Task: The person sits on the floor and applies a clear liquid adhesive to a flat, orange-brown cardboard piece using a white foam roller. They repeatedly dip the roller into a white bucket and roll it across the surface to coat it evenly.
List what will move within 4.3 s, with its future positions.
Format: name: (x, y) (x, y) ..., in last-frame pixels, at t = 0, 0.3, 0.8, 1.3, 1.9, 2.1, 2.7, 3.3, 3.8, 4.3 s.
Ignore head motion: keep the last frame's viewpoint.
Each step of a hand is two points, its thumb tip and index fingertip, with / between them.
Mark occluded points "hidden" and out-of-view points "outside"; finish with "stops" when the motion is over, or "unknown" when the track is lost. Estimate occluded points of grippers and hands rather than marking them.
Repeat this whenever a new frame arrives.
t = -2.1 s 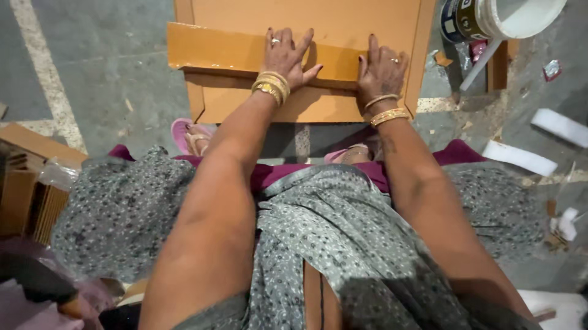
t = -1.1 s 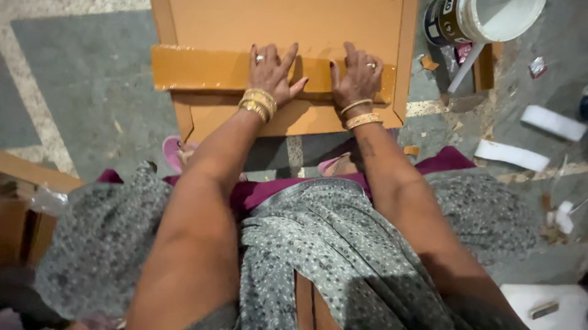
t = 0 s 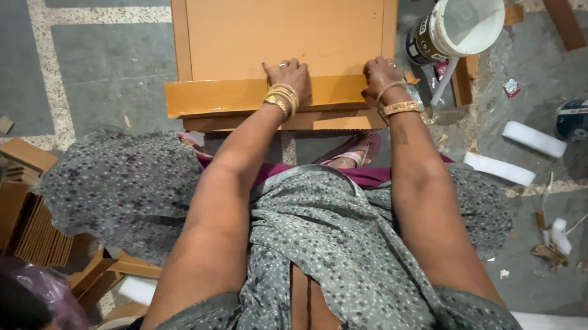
long glossy notched cardboard strip: (285, 95) (283, 99) (274, 104) (267, 103) (283, 99) (282, 97) (283, 97) (286, 93) (265, 96) (284, 90)
left hand: (304, 95)/(302, 70) (337, 85)/(339, 82) (351, 79)/(351, 79) (351, 81)/(351, 80) (306, 79)/(308, 78) (308, 77)/(308, 79) (313, 78)/(314, 78) (315, 77)/(316, 67) (168, 79)/(162, 68) (194, 82)/(190, 73)
right hand: (364, 95)/(368, 74) (366, 98)/(371, 80) (368, 95)/(373, 85) (365, 88)/(371, 81) (344, 94)/(344, 82) (334, 95)/(334, 89) (333, 87)/(336, 81) (347, 83)/(344, 68) (301, 73)/(301, 60) (252, 85)/(250, 71)

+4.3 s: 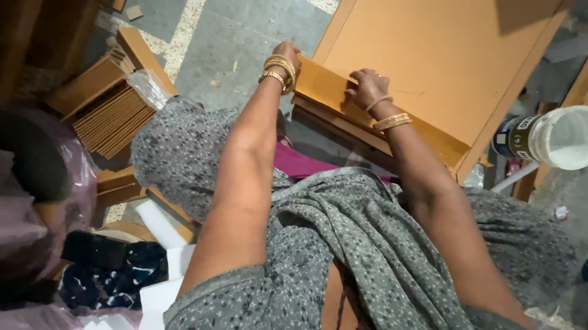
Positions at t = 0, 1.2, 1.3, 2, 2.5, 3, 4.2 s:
long glossy notched cardboard strip: (369, 112) (384, 122) (385, 121) (377, 117) (373, 116) (371, 112) (371, 109)
left hand: (296, 63)/(297, 54) (313, 55)/(314, 56) (313, 54)/(315, 56) (323, 62)/(321, 65) (327, 62)/(326, 65) (322, 65)/(323, 68) (358, 87)/(358, 83)
right hand: (347, 93)/(351, 81) (345, 85)/(351, 86) (342, 85)/(349, 83) (343, 77)/(342, 83) (339, 78)/(343, 80) (365, 90)/(363, 94) (361, 101)/(370, 93)

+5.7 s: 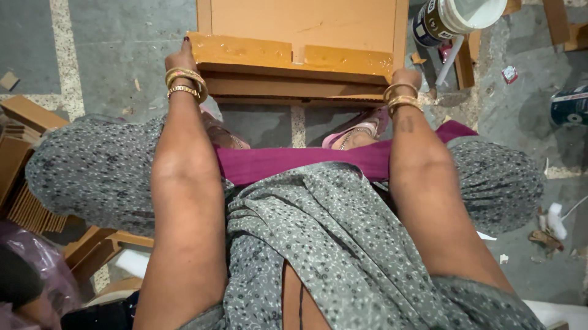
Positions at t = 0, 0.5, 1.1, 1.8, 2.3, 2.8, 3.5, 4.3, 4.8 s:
long glossy notched cardboard strip: (294, 59) (297, 75) (303, 116) hidden hidden hidden hidden hidden hidden
large flat orange-brown cardboard panel: (301, 26) (301, 26) (318, 67) (330, 66) (332, 67) (322, 74) (302, 81) (304, 90) (299, 85)
left hand: (188, 39)/(192, 60) (202, 50)/(197, 68) (213, 68)/(207, 88) (232, 95)/(229, 102) (259, 106)/(216, 83) (270, 127)/(266, 85) (259, 134)/(255, 88) (259, 132)/(252, 92) (256, 132)/(248, 86)
right hand: (389, 66)/(398, 68) (337, 88)/(334, 64) (367, 110)/(361, 98) (368, 127)/(359, 117) (361, 123)/(356, 106) (358, 132)/(352, 97) (342, 135)/(339, 94) (342, 137)/(337, 100) (336, 130)/(331, 91)

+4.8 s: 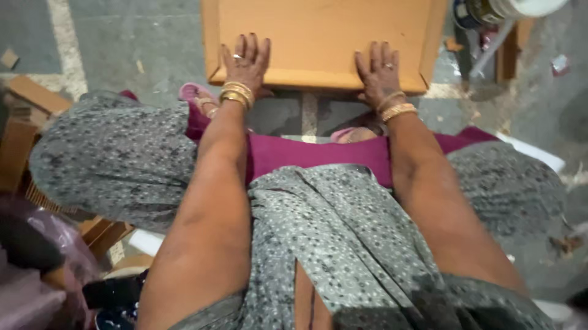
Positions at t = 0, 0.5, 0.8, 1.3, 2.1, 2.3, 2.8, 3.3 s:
large flat orange-brown cardboard panel: (322, 42) (316, 36) (322, 44) (324, 43) (336, 44) (327, 47) (326, 50) (322, 51)
left hand: (271, 94)/(265, 40) (271, 87)/(267, 34) (273, 88)/(270, 37) (266, 70)/(275, 37) (235, 73)/(223, 67) (239, 72)/(220, 66) (240, 71)/(219, 71) (239, 71)/(219, 72)
right hand: (357, 97)/(357, 51) (362, 91)/(357, 49) (364, 94)/(357, 53) (365, 95)/(360, 53) (400, 94)/(425, 49) (399, 96)/(420, 50) (397, 94)/(417, 52) (394, 99)/(416, 54)

